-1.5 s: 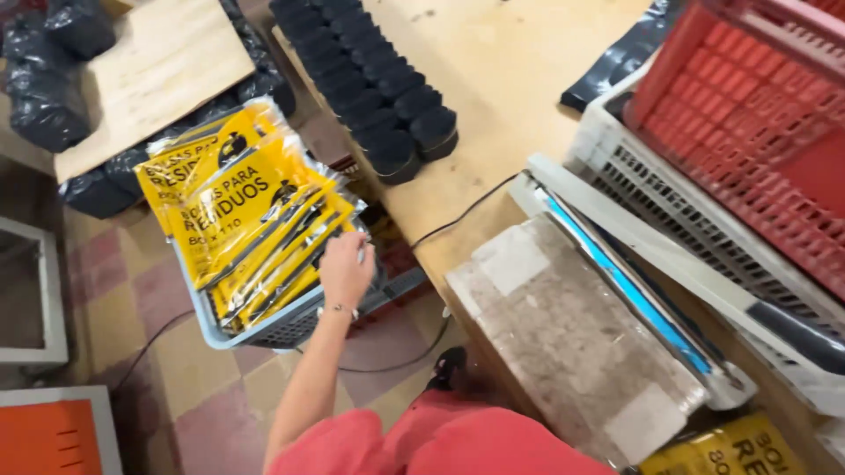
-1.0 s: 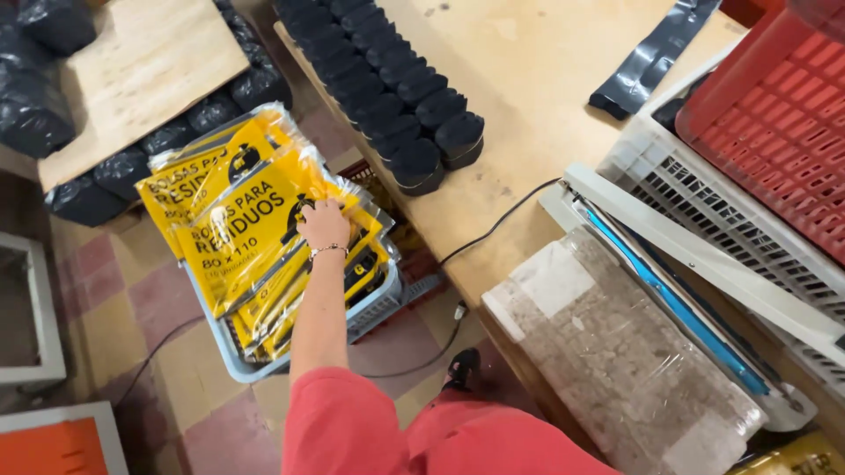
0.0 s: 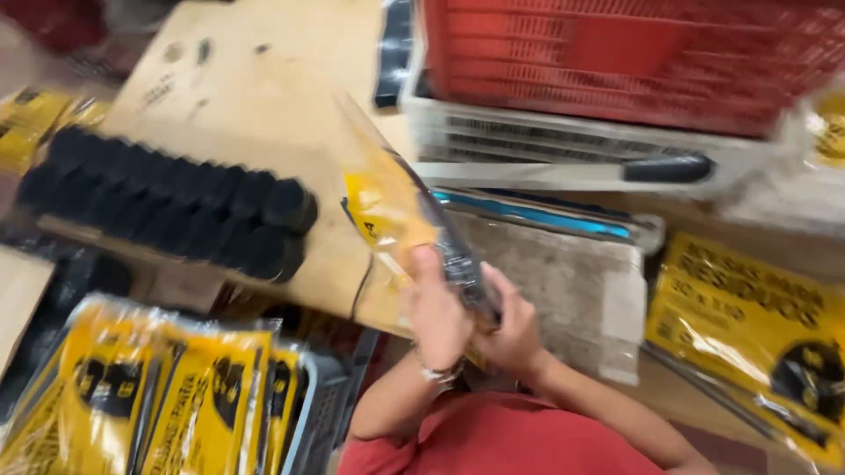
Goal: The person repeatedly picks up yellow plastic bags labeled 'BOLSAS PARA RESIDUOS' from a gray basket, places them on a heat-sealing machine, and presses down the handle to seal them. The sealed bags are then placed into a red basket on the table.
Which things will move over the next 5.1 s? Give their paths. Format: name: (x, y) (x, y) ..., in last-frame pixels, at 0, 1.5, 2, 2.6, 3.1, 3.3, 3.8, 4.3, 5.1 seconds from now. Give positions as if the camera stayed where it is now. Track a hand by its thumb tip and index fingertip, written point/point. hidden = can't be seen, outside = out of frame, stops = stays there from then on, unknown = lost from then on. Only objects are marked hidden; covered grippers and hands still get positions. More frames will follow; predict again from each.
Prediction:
yellow trash bag pack: (407, 218) (542, 276) (527, 293) (528, 290) (521, 278) (522, 276) (517, 279) (517, 283) (517, 256)
yellow trash bag pack: (380, 218) (598, 364) (593, 351) stops
heat sealer handle: (561, 173) (561, 173) (561, 173) (561, 173) (561, 173) (561, 173) (561, 173) (526, 188) (523, 190)
left hand: (424, 244)/(422, 239) (489, 234)/(480, 230) (468, 229)/(465, 236) (475, 218)/(470, 222) (454, 211)/(452, 213) (455, 206)/(451, 210) (454, 205)/(451, 210) (455, 204)/(452, 210) (471, 227)/(453, 230)
right hand: (464, 318)/(490, 268) (582, 261)/(610, 254) (580, 260)/(591, 259) (591, 251)/(599, 250) (592, 221)/(604, 221) (589, 218)/(592, 217) (577, 167)/(581, 174) (549, 168)/(567, 186) (551, 167)/(558, 186)

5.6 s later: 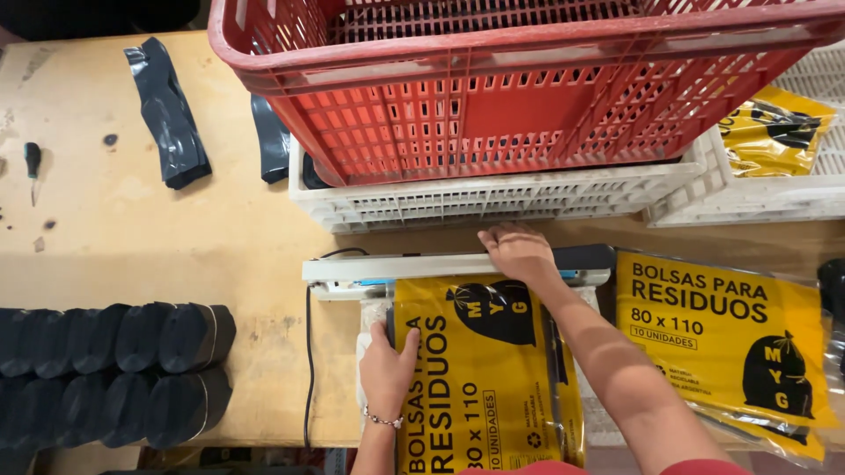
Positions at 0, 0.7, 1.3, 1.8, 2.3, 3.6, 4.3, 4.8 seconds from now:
yellow trash bag pack: (473, 376) (480, 393) (493, 423) (559, 424) (626, 415) (786, 135) stops
yellow trash bag pack: (569, 406) (569, 406) (569, 406) (525, 413) (475, 421) (476, 372) (472, 367) (477, 362)
heat sealer handle: (458, 264) (458, 264) (475, 263) (480, 263) (480, 263) (480, 263) (480, 263) (481, 271)
left hand: (415, 330)/(393, 330) (419, 337)/(393, 333) (412, 351)/(400, 345) (448, 384)/(434, 385) (518, 309)/(524, 317) (419, 332)/(416, 330) (396, 302)/(394, 305) (397, 297)/(394, 301)
right hand: (482, 232)/(491, 243) (482, 234)/(493, 243) (488, 260)/(484, 260) (570, 375)/(566, 353) (662, 384)/(663, 378) (666, 220)/(668, 204) (528, 282)/(539, 282) (492, 263)/(501, 264)

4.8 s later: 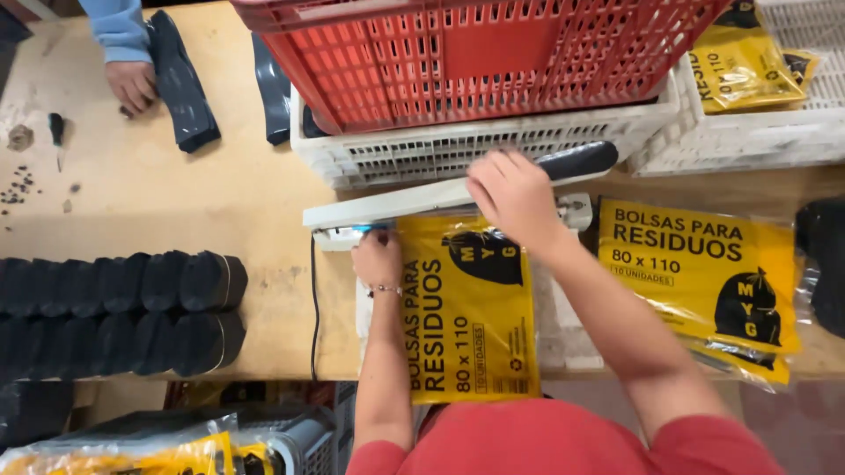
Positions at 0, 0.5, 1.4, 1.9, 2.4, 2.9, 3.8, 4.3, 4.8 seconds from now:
yellow trash bag pack: (469, 307) (468, 314) (466, 297) (466, 299) (468, 305) (491, 303) hidden hidden hidden
heat sealer handle: (459, 193) (450, 214) (448, 206) (451, 208) (454, 206) (461, 193) stops
left hand: (390, 238)/(388, 243) (390, 236)/(387, 241) (417, 262)/(396, 271) (420, 265)/(395, 271) (417, 272)/(399, 273) (436, 303)/(427, 302) (460, 299)/(455, 296) (352, 354)/(340, 352) (244, 453)/(198, 470)
right hand: (468, 183)/(477, 184) (472, 186)/(485, 182) (470, 182)/(481, 194) (470, 183)/(478, 192) (474, 181)/(484, 183) (544, 302)/(555, 271) unknown

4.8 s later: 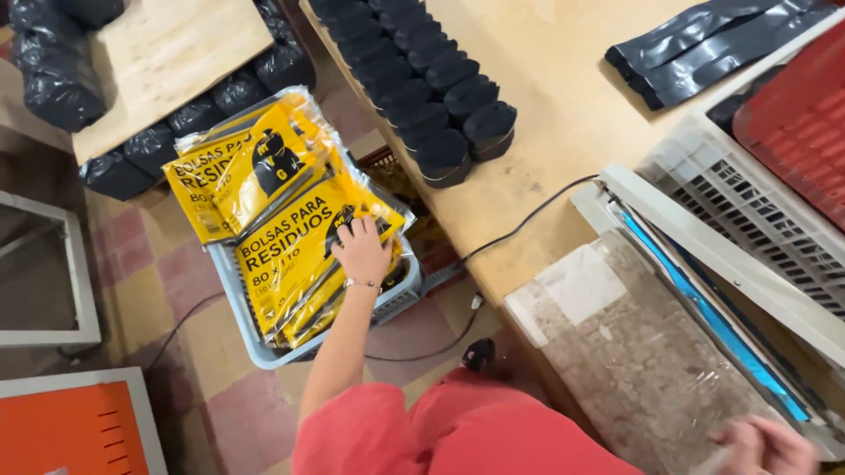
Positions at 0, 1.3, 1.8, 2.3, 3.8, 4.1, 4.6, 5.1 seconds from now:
yellow trash bag pack: (304, 251) (624, 252) (690, 420) (656, 407) (643, 367) (643, 370) (657, 365) (671, 356)
yellow trash bag pack: hidden (582, 232) hidden hidden (669, 460) stops
heat sealer handle: (733, 270) (733, 270) (733, 270) (733, 270) (823, 307) (765, 306) (729, 297) (733, 294)
left hand: (387, 244)/(364, 221) (612, 351)/(587, 370) (650, 341)/(645, 303) (647, 293)/(640, 288) (648, 244)/(636, 244) (641, 245)/(630, 239) (644, 249)/(635, 243) (646, 286)/(622, 269)
right hand: (734, 440)/(742, 436) (551, 363)/(593, 339) (664, 452)/(680, 459) (746, 398)/(749, 403) outside (807, 289)/(805, 302) (780, 293)/(764, 308) (778, 293)/(763, 311)

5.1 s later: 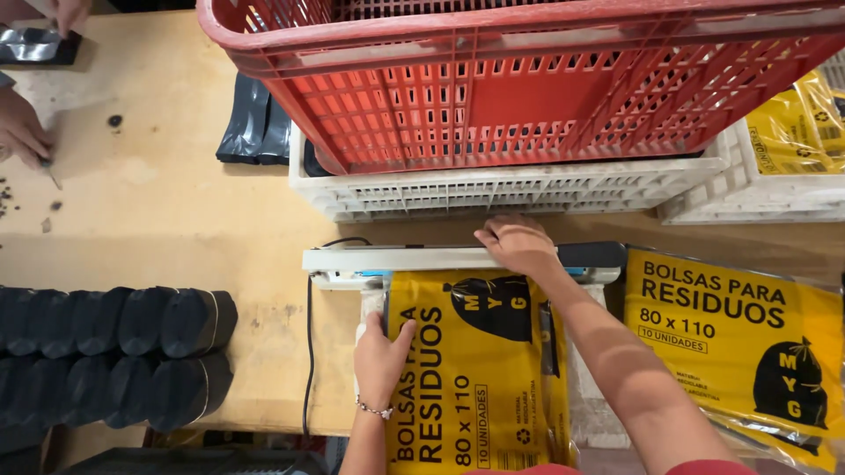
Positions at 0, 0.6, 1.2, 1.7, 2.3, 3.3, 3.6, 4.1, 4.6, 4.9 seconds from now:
yellow trash bag pack: (467, 372) (467, 374) (471, 370) (480, 374) (745, 336) (802, 113) stops
yellow trash bag pack: (557, 396) (557, 396) (557, 396) (525, 381) (489, 364) (480, 375) stops
heat sealer handle: (462, 257) (462, 258) (464, 257) (482, 265) (482, 265) (482, 265) (482, 265) (482, 265) (482, 256) (464, 261)
left hand: (412, 322)/(391, 321) (412, 323)/(390, 319) (415, 328)/(393, 327) (414, 356)/(405, 358) (461, 348)/(431, 320) (404, 320)/(404, 321) (397, 301)/(394, 302) (393, 283)/(389, 287) stops
right hand: (477, 231)/(490, 240) (477, 232)/(491, 241) (479, 232)/(485, 229) (541, 357)/(554, 319) outside (541, 303)/(545, 292) (541, 293)/(548, 292) (546, 281)/(558, 275) (485, 223)/(497, 221) (488, 229)/(500, 225)

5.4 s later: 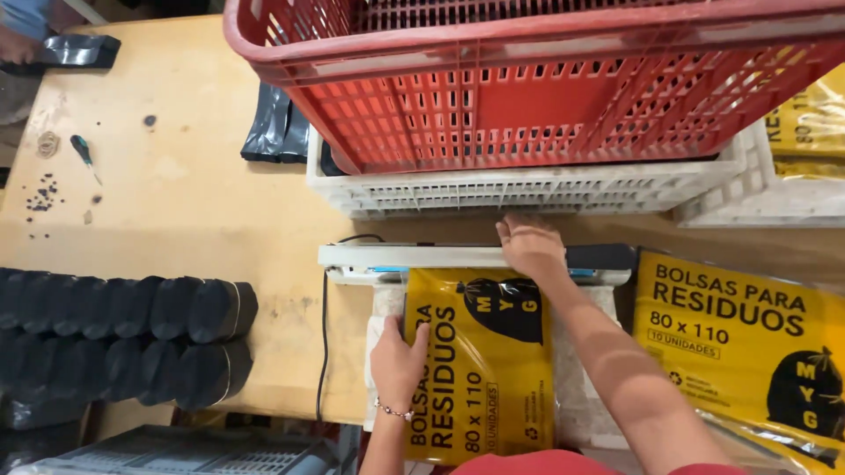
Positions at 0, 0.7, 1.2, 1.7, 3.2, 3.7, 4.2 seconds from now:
yellow trash bag pack: (478, 364) (480, 367) (481, 373) (541, 364) hidden hidden hidden
heat sealer handle: (475, 256) (477, 256) (474, 246) (451, 214) stops
left hand: (425, 325)/(406, 319) (426, 332)/(409, 328) (428, 334)/(413, 334) (476, 362)/(471, 357) outside outside outside
right hand: (498, 224)/(508, 221) (500, 225)/(509, 231) (502, 234)/(507, 235) (599, 377)/(605, 347) unknown

